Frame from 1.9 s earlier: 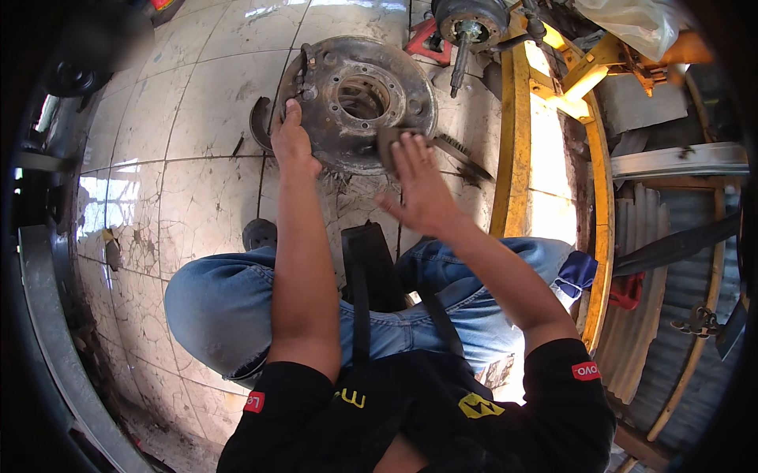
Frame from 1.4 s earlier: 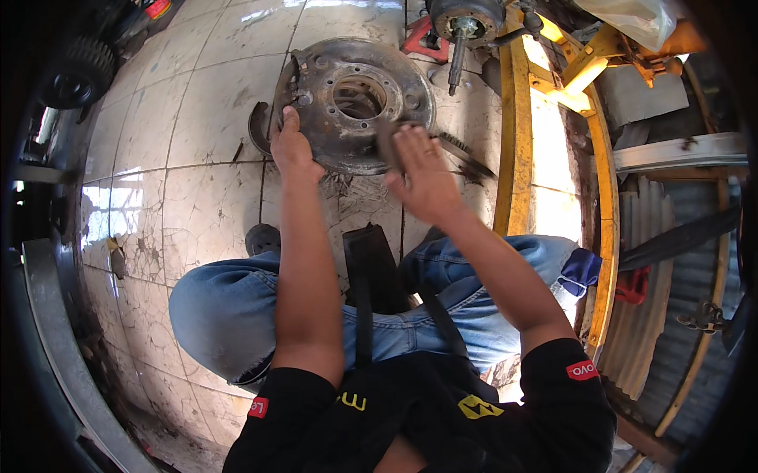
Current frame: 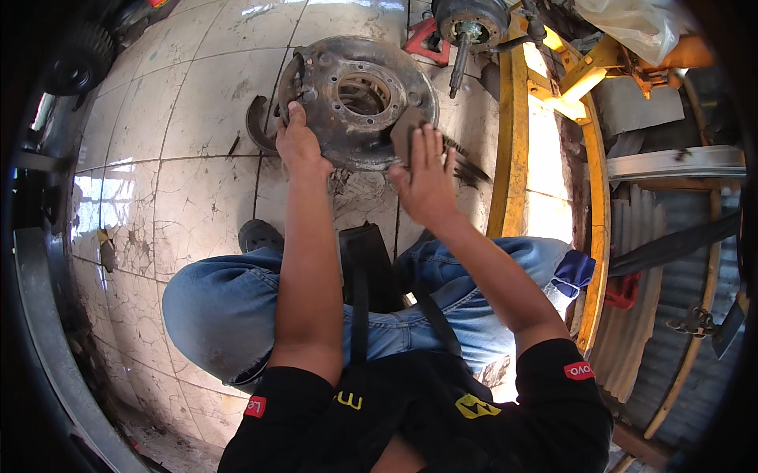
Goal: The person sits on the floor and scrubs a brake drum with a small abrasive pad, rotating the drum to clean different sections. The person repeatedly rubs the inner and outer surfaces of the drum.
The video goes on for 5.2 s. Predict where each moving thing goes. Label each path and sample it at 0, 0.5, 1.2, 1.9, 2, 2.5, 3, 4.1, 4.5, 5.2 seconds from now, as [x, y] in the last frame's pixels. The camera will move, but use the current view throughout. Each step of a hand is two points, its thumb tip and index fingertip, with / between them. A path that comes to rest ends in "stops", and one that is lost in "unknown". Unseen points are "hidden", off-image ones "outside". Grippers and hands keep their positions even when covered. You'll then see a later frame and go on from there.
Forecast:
brown abrasive pad: [411, 136] [361, 173] [376, 155] [429, 113] [399, 125] [417, 137] [410, 140] [422, 138] [412, 144] [399, 151]
right hand: [385, 173]/[410, 133] [367, 203]/[376, 155] [388, 182]/[387, 146] [408, 151]/[417, 120] [399, 162]/[406, 129] [399, 183]/[409, 145] [414, 170]/[395, 139] [410, 183]/[393, 139] [397, 181]/[384, 133] [380, 175]/[373, 143]

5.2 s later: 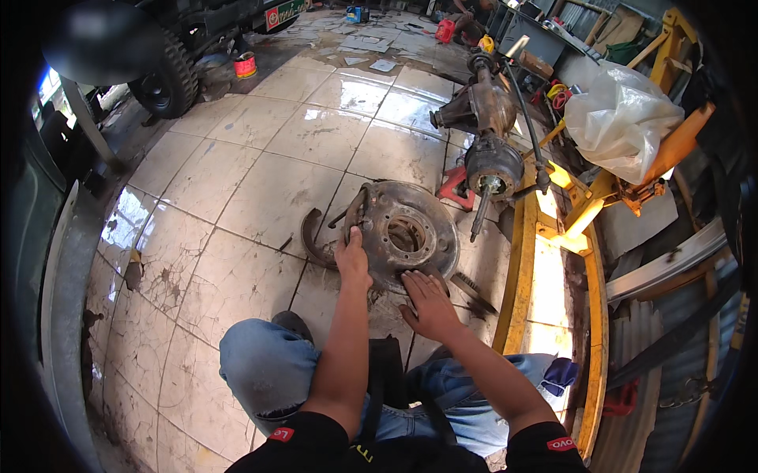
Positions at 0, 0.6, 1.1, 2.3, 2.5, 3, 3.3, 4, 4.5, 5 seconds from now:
left hand: [354, 226]/[348, 231] [358, 226]/[352, 231] [356, 224]/[353, 226] [361, 224]/[369, 233] [359, 224]/[364, 233] stops
right hand: [411, 299]/[409, 273] [424, 304]/[411, 276] [409, 310]/[399, 282] [412, 324]/[398, 291] [431, 313]/[422, 279] [439, 317]/[425, 281] [425, 329]/[417, 290] [443, 315]/[423, 286] [412, 307]/[413, 279] [412, 299]/[415, 273]

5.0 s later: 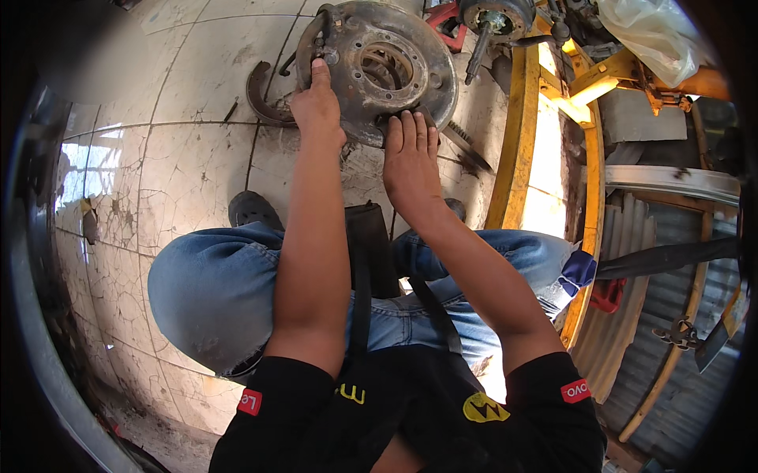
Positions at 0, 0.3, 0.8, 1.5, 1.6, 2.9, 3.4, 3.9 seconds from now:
brown abrasive pad: [409, 127] [407, 127] [405, 133] [405, 125] [405, 129] [411, 129] [416, 131] [427, 127]
right hand: [393, 153]/[397, 119] [393, 153]/[396, 120] [390, 157]/[393, 122] [388, 154]/[390, 119] [387, 155]/[389, 120] [398, 156]/[397, 124] [404, 155]/[404, 123] [421, 162]/[412, 120]

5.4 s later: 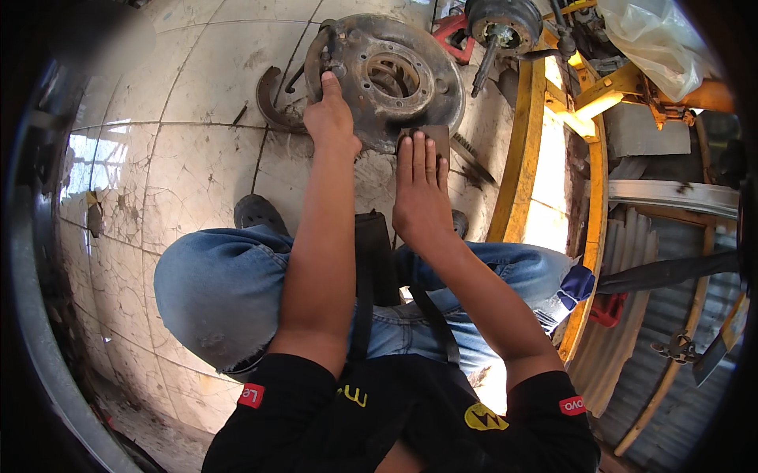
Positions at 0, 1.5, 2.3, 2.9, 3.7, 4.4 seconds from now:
brown abrasive pad: [425, 145] [413, 149] [418, 142] [428, 137] [436, 131] [420, 142]
right hand: [407, 186]/[411, 137] [396, 185]/[397, 138] [402, 180]/[405, 133] [413, 173]/[418, 125] [423, 175]/[424, 128] [404, 182]/[409, 135]

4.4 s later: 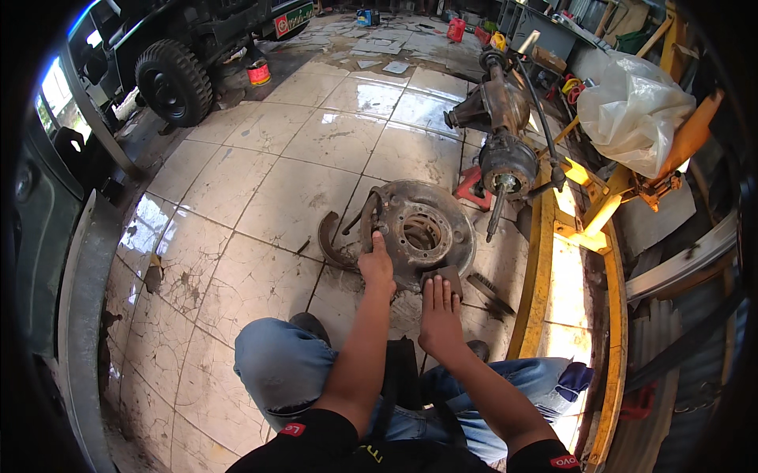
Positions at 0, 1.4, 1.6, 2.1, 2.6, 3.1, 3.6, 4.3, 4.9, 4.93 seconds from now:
brown abrasive pad: [442, 284] [433, 282] [435, 276] [431, 280] [435, 287] [445, 281] [460, 273] [462, 274] [466, 273] [453, 277]
right hand: [429, 316]/[433, 279] [424, 319]/[421, 281] [424, 313]/[422, 277] [420, 313]/[419, 278] [431, 316]/[426, 279] [441, 308]/[437, 276] [450, 303]/[449, 270] [450, 312]/[451, 273] [460, 309]/[462, 268] [453, 315]/[452, 273]

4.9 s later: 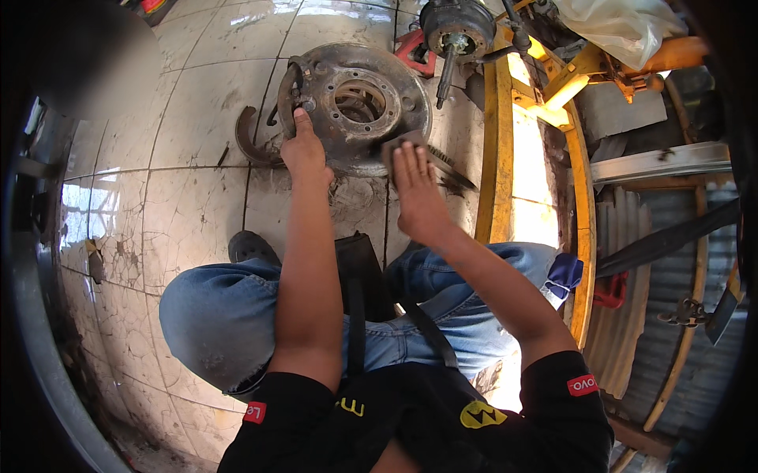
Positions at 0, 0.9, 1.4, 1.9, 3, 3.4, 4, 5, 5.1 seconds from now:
brown abrasive pad: [404, 151] [394, 151] [427, 142] [412, 144] [376, 167] [391, 154] [394, 152] [407, 141] [420, 124]
left hand: [297, 108]/[305, 124] [298, 108]/[308, 129] [301, 109]/[305, 130] [297, 110]/[305, 132] [296, 109]/[305, 123] [295, 108]/[313, 122] [296, 109]/[312, 124] [300, 103]/[295, 103] [300, 102]/[294, 103]
right hand: [411, 197]/[403, 147] [409, 199]/[396, 147] [423, 193]/[410, 141] [419, 192]/[402, 143] [391, 206]/[388, 155] [390, 197]/[394, 147] [397, 197]/[391, 148] [425, 166]/[422, 139] [433, 158]/[431, 132]

